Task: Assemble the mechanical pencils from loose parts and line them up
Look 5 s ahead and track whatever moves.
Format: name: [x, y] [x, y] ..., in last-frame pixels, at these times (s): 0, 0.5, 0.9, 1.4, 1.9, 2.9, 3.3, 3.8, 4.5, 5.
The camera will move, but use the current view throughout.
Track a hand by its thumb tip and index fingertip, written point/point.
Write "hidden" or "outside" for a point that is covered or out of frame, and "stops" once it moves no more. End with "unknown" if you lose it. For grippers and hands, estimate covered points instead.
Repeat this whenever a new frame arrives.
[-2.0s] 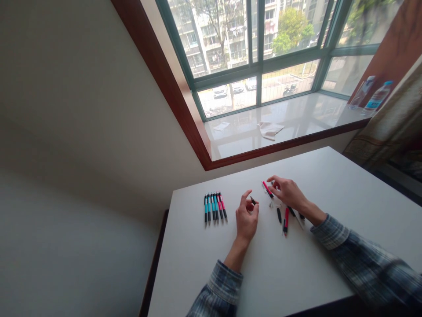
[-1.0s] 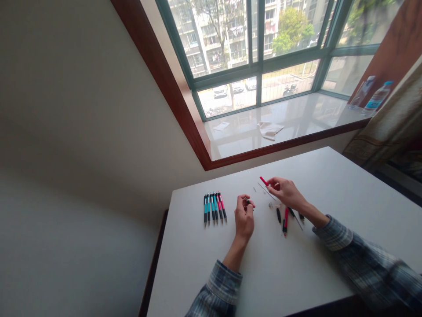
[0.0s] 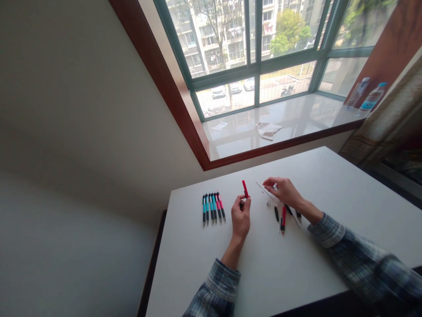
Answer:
red pencil barrel: [245, 189] [243, 191] [240, 191] [241, 191] [242, 191] [256, 198] stops
black grip with silver tip: [242, 203] [239, 205] [237, 205] [238, 206] [239, 205] [246, 210] stops
left hand: [251, 198]/[251, 200] [248, 200]/[247, 202] [245, 199]/[245, 201] [247, 200]/[246, 202] [247, 200]/[247, 202] [257, 206]/[255, 207] stops
right hand: [265, 186]/[263, 186] [266, 189]/[263, 188] [265, 189]/[259, 188] [262, 191]/[258, 192] [262, 192]/[258, 194] [264, 184]/[264, 180] [265, 183]/[264, 179] [264, 183]/[265, 179] [260, 189]/[261, 187] [267, 192]/[262, 186]

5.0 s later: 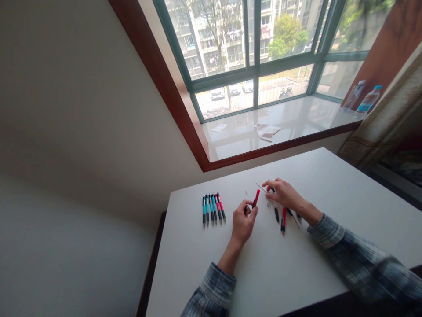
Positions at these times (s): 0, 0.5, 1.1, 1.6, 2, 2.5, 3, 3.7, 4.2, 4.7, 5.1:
red pencil barrel: [256, 198] [256, 199] [255, 200] [256, 200] [249, 198] [241, 198] [244, 200] [247, 200] [246, 200] [244, 198] [243, 192]
black grip with silver tip: [247, 211] [246, 212] [246, 213] [247, 212] [241, 210] [235, 211] [237, 213] [238, 213] [238, 213] [235, 211] [236, 207]
thin white lead tube: [264, 189] [259, 191] [272, 171] [265, 178] [248, 186] [239, 187] [243, 189] [247, 187] [246, 187] [243, 185] [243, 183]
small metal spring: [246, 193] [246, 193] [246, 193] [246, 193] [245, 190] [244, 186] [243, 182] [244, 181] [243, 183] hidden hidden
left hand: [258, 207]/[255, 208] [257, 208]/[255, 209] [257, 209]/[255, 210] [258, 207]/[256, 209] [253, 204]/[251, 203] [246, 203]/[246, 202] [248, 206]/[248, 206] [249, 206]/[249, 207] [250, 206]/[249, 207] [247, 204]/[245, 205] [246, 204]/[245, 207]
right hand: [268, 193]/[262, 187] [266, 191]/[259, 189] [268, 179]/[267, 176] [262, 186]/[261, 182] [259, 188]/[255, 187] [247, 193]/[244, 197] [246, 183]/[245, 185] [245, 182]/[245, 178] [244, 185]/[243, 179] [245, 188]/[244, 186] [242, 205]/[242, 207]

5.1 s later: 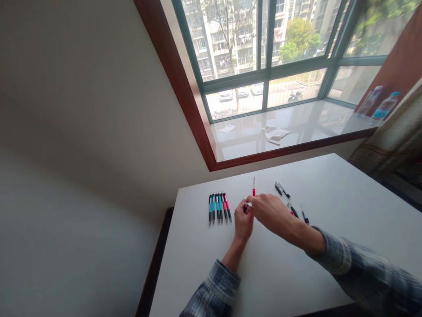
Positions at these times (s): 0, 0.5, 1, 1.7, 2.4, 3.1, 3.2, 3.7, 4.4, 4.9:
red pencil barrel: [254, 193] [255, 191] [255, 200] [256, 201] stops
black grip with silver tip: [246, 207] [252, 195] [261, 179] [259, 183] [256, 189] [257, 190] stops
right hand: [252, 205]/[252, 207] [247, 204]/[247, 208] [262, 177]/[262, 174] [259, 179]/[259, 178] [256, 186]/[256, 185] [256, 190]/[255, 187] [256, 189]/[258, 189] stops

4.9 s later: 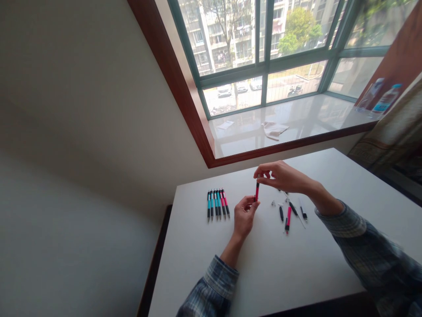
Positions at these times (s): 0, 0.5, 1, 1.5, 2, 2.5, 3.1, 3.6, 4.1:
red pencil barrel: [256, 195] [258, 195] [258, 195] [262, 190] stops
black grip with silver tip: [258, 184] [259, 185] [260, 184] [269, 179] [272, 182] [271, 182] [275, 180] [273, 181] [271, 180]
right hand: [256, 181]/[258, 181] [254, 183]/[263, 184] [257, 183]/[261, 181] [269, 181]/[265, 180] [271, 181]/[273, 185] [272, 181]/[268, 182] stops

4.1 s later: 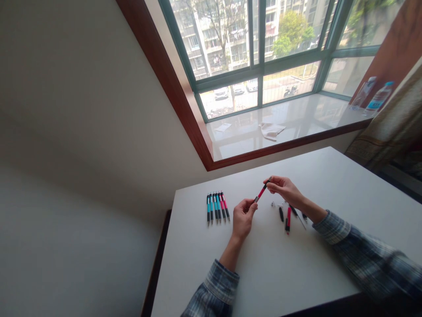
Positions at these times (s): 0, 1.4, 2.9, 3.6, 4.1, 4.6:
red pencil barrel: [260, 193] [260, 194] [252, 199] [237, 199] [226, 202] [226, 201]
black grip with silver tip: [266, 184] [266, 186] [265, 200] [242, 209] [228, 215] [228, 215]
left hand: [258, 203]/[257, 204] [260, 202]/[260, 197] [239, 199]/[241, 197] [218, 199]/[218, 189] stops
right hand: [266, 184]/[265, 185] [266, 183]/[264, 185] [265, 204]/[263, 203] [242, 206]/[238, 203] [230, 209]/[227, 206] [230, 210]/[227, 207]

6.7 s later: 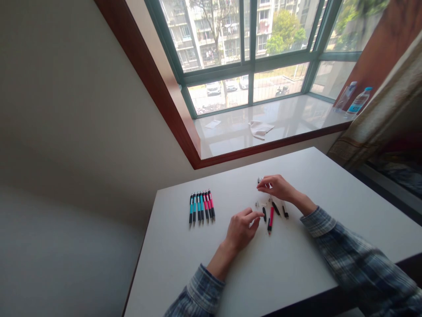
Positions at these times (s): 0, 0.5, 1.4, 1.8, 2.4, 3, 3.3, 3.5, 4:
black rubber grip: [264, 214] [264, 214] [264, 211] [259, 215] [251, 209] [242, 204] stops
silver cone tip: hidden hidden hidden hidden [257, 189] [252, 197] [250, 201] stops
left hand: [258, 219]/[264, 216] [276, 220]/[271, 219] [268, 215]/[265, 207] [264, 215]/[265, 213] [254, 217]/[257, 213] [247, 206]/[247, 201] stops
right hand: [258, 189]/[258, 191] [258, 193]/[257, 194] [258, 190]/[257, 191] [258, 189]/[258, 190] [258, 189]/[256, 189] [254, 197]/[251, 197] [253, 201]/[250, 200] stops

